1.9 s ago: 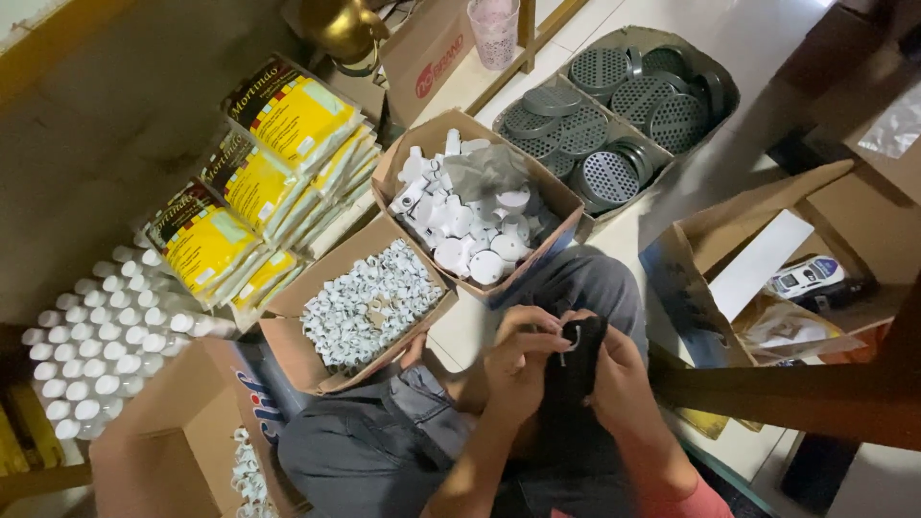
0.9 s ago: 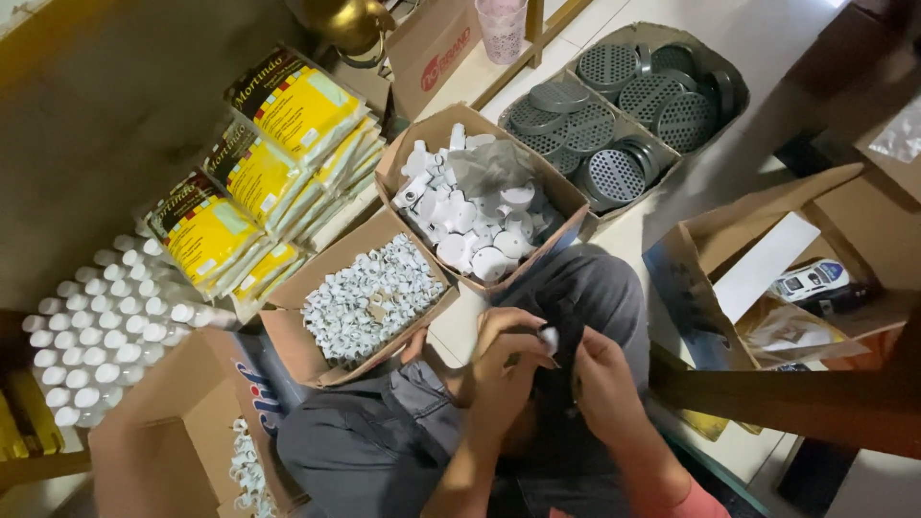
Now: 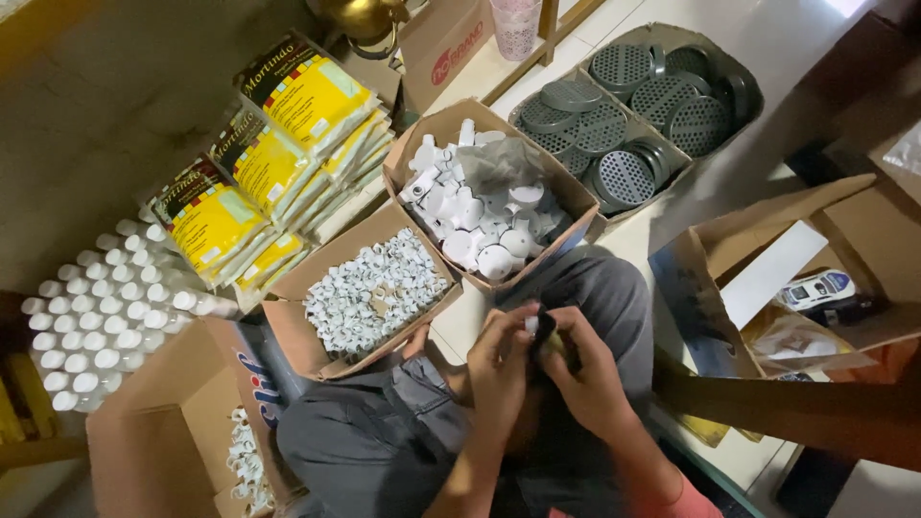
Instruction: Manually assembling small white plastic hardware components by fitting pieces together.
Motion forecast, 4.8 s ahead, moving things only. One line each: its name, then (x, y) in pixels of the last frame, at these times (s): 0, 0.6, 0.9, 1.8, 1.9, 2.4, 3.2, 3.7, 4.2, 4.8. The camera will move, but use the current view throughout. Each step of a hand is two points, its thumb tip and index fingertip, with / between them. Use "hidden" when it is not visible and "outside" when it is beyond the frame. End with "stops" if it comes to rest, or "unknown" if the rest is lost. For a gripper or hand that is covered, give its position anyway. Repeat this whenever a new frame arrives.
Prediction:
black and yellow-green cloth: (545, 345) (545, 353) (548, 354) (539, 353) (516, 356) (465, 381) (492, 334) (506, 317) (584, 319) (589, 333)
small white cable clip: (531, 325) (532, 328) (533, 325) (520, 327) (490, 328) (433, 338) hidden hidden hidden hidden
small white cable clip: hidden hidden hidden hidden hidden hidden hidden (432, 276) (568, 311) (507, 325)
left hand: (523, 332)/(536, 309) (519, 335)/(539, 314) (525, 333)/(535, 312) (518, 334)/(521, 320) (491, 337)/(489, 329) (437, 339)/(432, 333) (408, 289)/(411, 288) (423, 268)/(430, 276) (574, 350)/(574, 303) (586, 358)/(573, 310)
right hand: (546, 349)/(539, 334) (550, 346)/(541, 342) (551, 346)/(541, 340) (544, 337)/(542, 347) (520, 344)/(512, 349) (471, 349)/(456, 350) (496, 316)/(505, 328) (504, 310)/(502, 304) (584, 320)/(574, 318) (596, 311)/(590, 342)

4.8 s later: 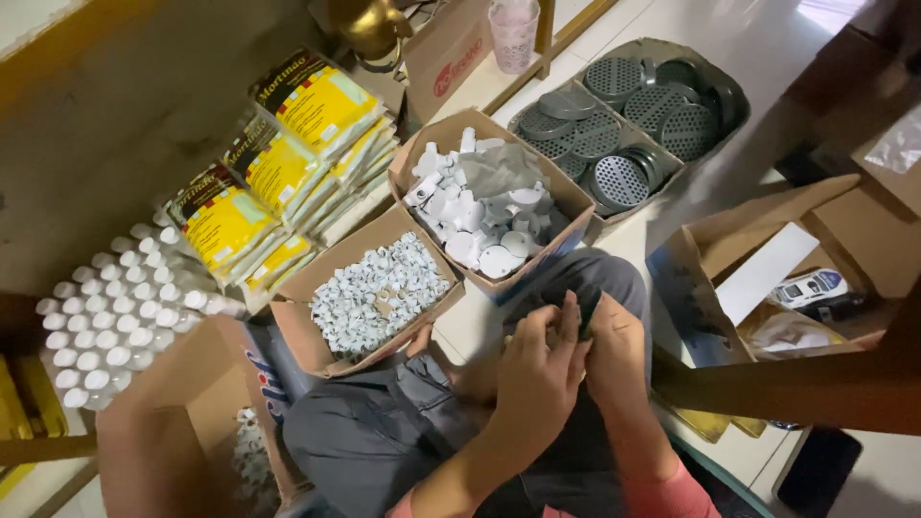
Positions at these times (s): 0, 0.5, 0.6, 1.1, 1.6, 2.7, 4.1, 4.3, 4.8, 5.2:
black and yellow-green cloth: (587, 319) (485, 337) (447, 356) (340, 415) (360, 394) (493, 315) (449, 362) (446, 373) (450, 384) (440, 371)
small white cable clip: (509, 311) (467, 323) (423, 340) (275, 473) hidden hidden hidden hidden hidden hidden
small white cable clip: hidden hidden hidden hidden hidden hidden (422, 353) (418, 361) (415, 375) (423, 377)
left hand: (585, 342)/(571, 295) (469, 339)/(460, 307) (426, 347)/(416, 322) (256, 473)/(263, 468) (225, 514)/(247, 490) (394, 322)/(393, 320) (428, 383)/(406, 347) (418, 394)/(406, 358) (411, 381)/(413, 362) (412, 378)/(415, 362)
right hand: (593, 299)/(588, 329) (485, 318)/(471, 332) (443, 340)/(440, 353) (321, 393)/(317, 402) (329, 388)/(317, 387) (485, 276)/(469, 276) (454, 350)/(460, 366) (441, 368)/(451, 376) (460, 366)/(447, 368) (440, 368)/(431, 370)

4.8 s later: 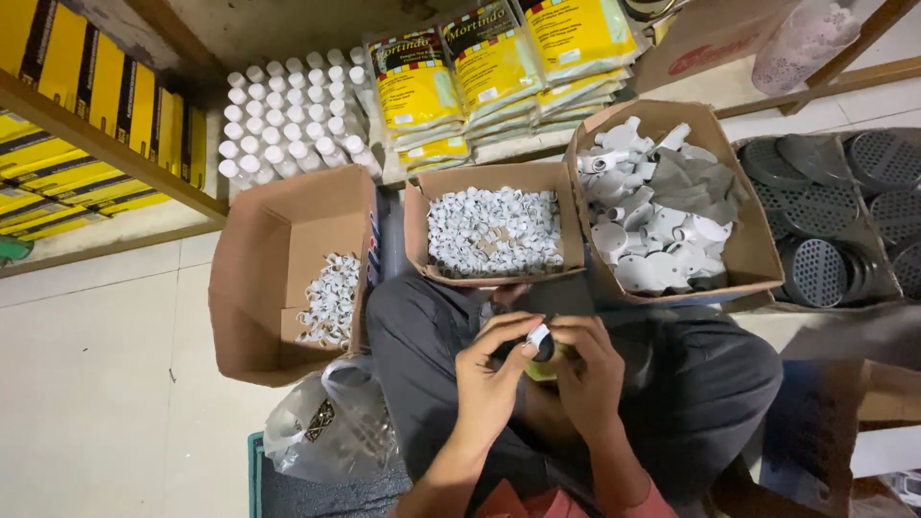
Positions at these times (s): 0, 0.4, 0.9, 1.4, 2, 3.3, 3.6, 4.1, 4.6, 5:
black and yellow-green cloth: (543, 357) (550, 343) (497, 334) (441, 318) (535, 319) (588, 317) (545, 320) (544, 338) (544, 348) (559, 350)
small white cable clip: (537, 335) (544, 342) (494, 333) (349, 315) hidden hidden hidden hidden hidden hidden
small white cable clips: hidden hidden hidden hidden hidden (506, 253) (527, 288) (507, 309) (510, 335) (536, 339)
left hand: (532, 339)/(540, 323) (531, 336)/(547, 325) (476, 326)/(480, 320) (352, 325)/(346, 321) (389, 287)/(388, 275) (500, 252)/(503, 236) (529, 295)/(534, 270) (499, 305)/(515, 299) (537, 328)/(537, 320) (551, 344)/(554, 321)
right hand: (559, 348)/(550, 342) (552, 341)/(543, 337) (502, 322)/(501, 331) (442, 290)/(442, 285) (524, 289)/(526, 295) (610, 299)/(594, 284) (555, 305)/(544, 290) (564, 310)/(537, 328) (543, 334)/(541, 338) (566, 331)/(559, 357)

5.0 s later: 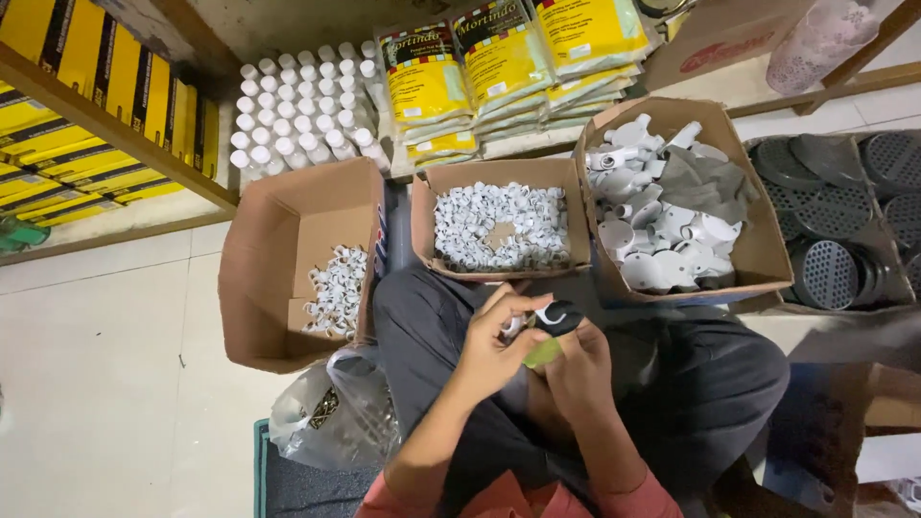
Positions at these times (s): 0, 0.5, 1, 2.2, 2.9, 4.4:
black and yellow-green cloth: (553, 331) (558, 340) (525, 341) (453, 311) (545, 341) (478, 326)
small white cable clips: (530, 318) (529, 328) (507, 330) (422, 307) (533, 337) (405, 320)
left hand: (544, 324)/(547, 301) (529, 320)/(528, 326) (504, 318)/(498, 333) (386, 304)/(422, 265) (526, 332)/(540, 314) (407, 326)/(411, 325)
right hand: (560, 312)/(552, 338) (581, 327)/(565, 323) (524, 324)/(520, 329) (464, 313)/(446, 297) (539, 335)/(531, 339) (482, 311)/(477, 296)

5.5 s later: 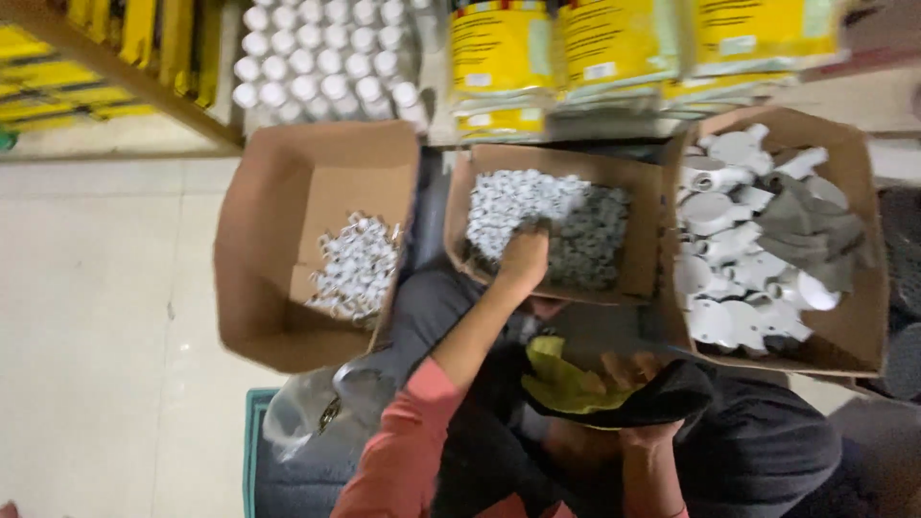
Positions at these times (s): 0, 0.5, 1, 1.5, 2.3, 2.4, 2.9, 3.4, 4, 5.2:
black and yellow-green cloth: (619, 391) (642, 385) (630, 373) (600, 414) (594, 417) (589, 418) (587, 444) (599, 428) (598, 439) (528, 377)
small white cable clips: hidden hidden (584, 320) (591, 404) (576, 384) (577, 390) (583, 410) (596, 424) (611, 424) (498, 361)
left hand: (545, 249)/(543, 251) (546, 244)/(543, 246) (576, 322)/(582, 297) (591, 408)/(601, 398) (561, 392)/(575, 402) (567, 393)/(579, 409) (568, 410)/(567, 423) (587, 436)/(595, 439) (597, 425)/(610, 438) (502, 371)/(501, 337)
right hand: (620, 377)/(627, 364) (652, 366)/(660, 343) (633, 385)/(644, 354) (614, 401)/(615, 398) (604, 419)/(603, 404) (603, 416)/(601, 401) (580, 446)/(585, 452) (600, 427)/(597, 433) (602, 429)/(598, 436) (523, 368)/(523, 367)

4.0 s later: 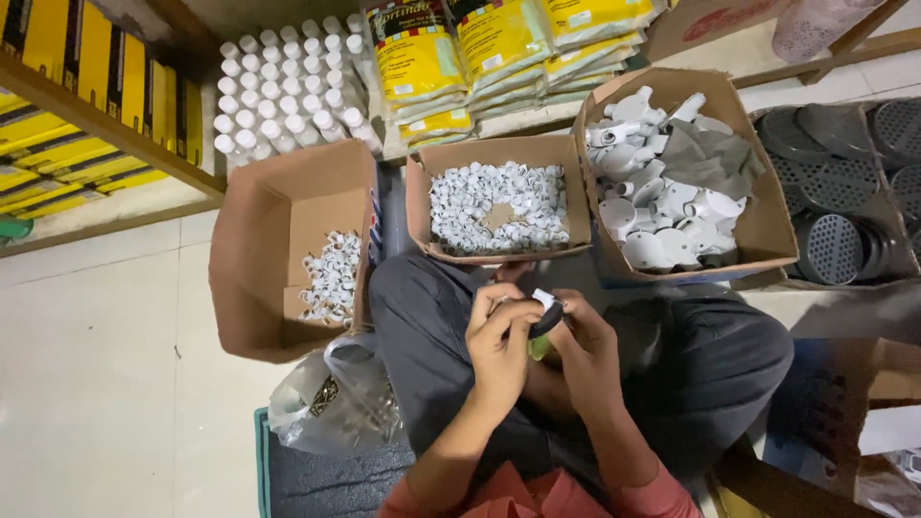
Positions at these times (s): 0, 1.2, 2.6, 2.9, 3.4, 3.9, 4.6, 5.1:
black and yellow-green cloth: (544, 327) (485, 301) (602, 302) (603, 306) (598, 319) (535, 305) (541, 341) (536, 339)
small white cable clips: (543, 299) (456, 292) hidden hidden hidden hidden hidden hidden
small white cable clip: hidden hidden hidden hidden (488, 218) (502, 252) (536, 334) (530, 330)
left hand: (532, 304)/(544, 311) (460, 298)/(456, 273) (498, 235)/(498, 219) (495, 235)/(496, 230) (492, 215)/(492, 210) (531, 284)/(533, 280) (528, 325)/(535, 326) (519, 315)/(529, 314)
right hand: (546, 318)/(543, 324) (479, 294)/(478, 293) (591, 271)/(583, 271) (594, 277)/(587, 272) (592, 299)/(587, 285) (542, 289)/(532, 302) (559, 323)/(559, 349) (558, 323)/(566, 348)

